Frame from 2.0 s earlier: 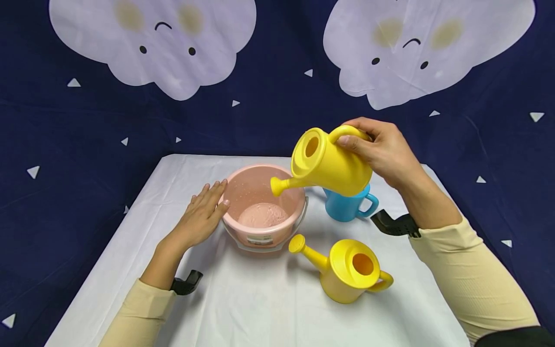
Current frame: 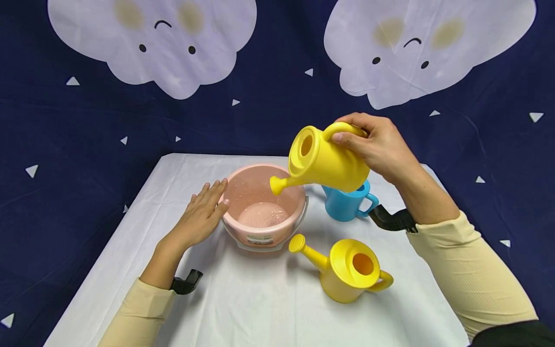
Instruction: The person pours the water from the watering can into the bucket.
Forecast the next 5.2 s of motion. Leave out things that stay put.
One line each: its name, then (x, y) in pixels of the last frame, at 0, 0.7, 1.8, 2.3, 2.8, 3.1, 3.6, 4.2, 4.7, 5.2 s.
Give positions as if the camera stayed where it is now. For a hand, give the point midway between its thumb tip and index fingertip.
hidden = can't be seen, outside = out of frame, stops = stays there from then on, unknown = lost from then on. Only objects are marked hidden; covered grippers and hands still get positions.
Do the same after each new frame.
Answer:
right hand: (332, 132) (329, 132) (321, 133) (318, 132) (316, 132) (316, 132) (315, 132) (314, 130) (316, 128) (319, 127)

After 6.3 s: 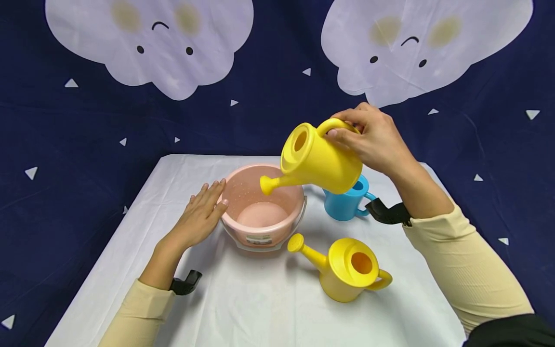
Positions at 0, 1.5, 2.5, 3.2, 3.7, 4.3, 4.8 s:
yellow watering can: (323, 159) (328, 163) (330, 165) (336, 171) (340, 172) (350, 179) (352, 183)
right hand: (327, 128) (350, 136) (357, 145) (367, 156) (373, 159) (385, 171) (386, 180)

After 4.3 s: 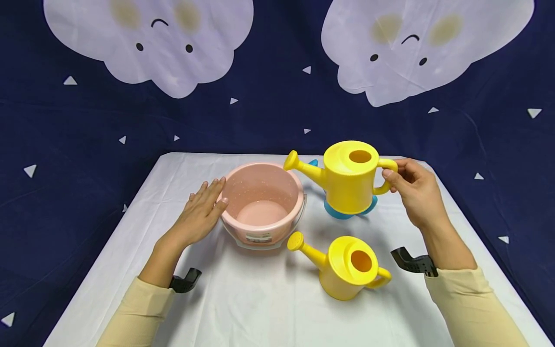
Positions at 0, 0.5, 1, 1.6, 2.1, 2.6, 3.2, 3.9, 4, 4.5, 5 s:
yellow watering can: (349, 177) (352, 182) (356, 186) (358, 192) (361, 201) (359, 206) (356, 212) (358, 217) (358, 218) (356, 220) (355, 222)
right hand: (385, 170) (386, 178) (390, 186) (391, 194) (393, 207) (390, 214) (385, 220) (387, 226) (387, 226) (384, 231) (383, 234)

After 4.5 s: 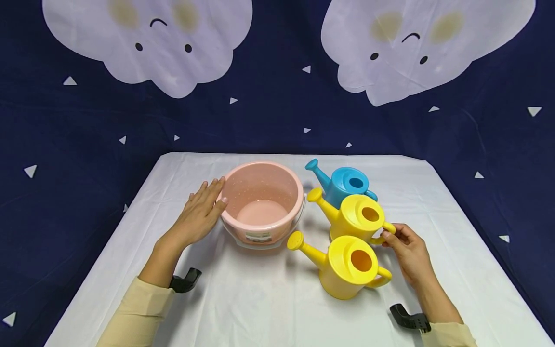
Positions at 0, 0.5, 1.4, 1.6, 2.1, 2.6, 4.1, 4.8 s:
right hand: (384, 231) (383, 233) (380, 234) (383, 233) (390, 225) (392, 215) (383, 192) (376, 193)

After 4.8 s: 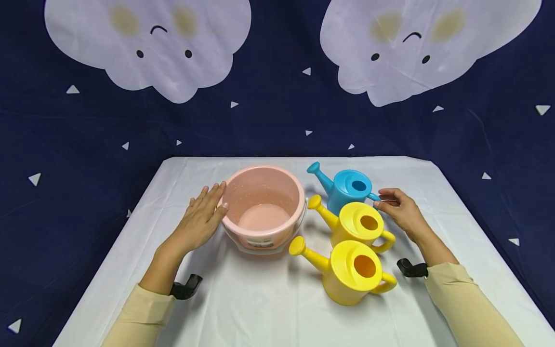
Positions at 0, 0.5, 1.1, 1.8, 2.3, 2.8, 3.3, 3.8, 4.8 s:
blue watering can: (349, 193) (349, 192) (349, 192) (349, 193) (353, 192) (361, 187) (362, 186) (363, 181) (371, 171)
right hand: (379, 196) (373, 198) (371, 203) (373, 203) (378, 200) (386, 195) (388, 193) (391, 187) (401, 173)

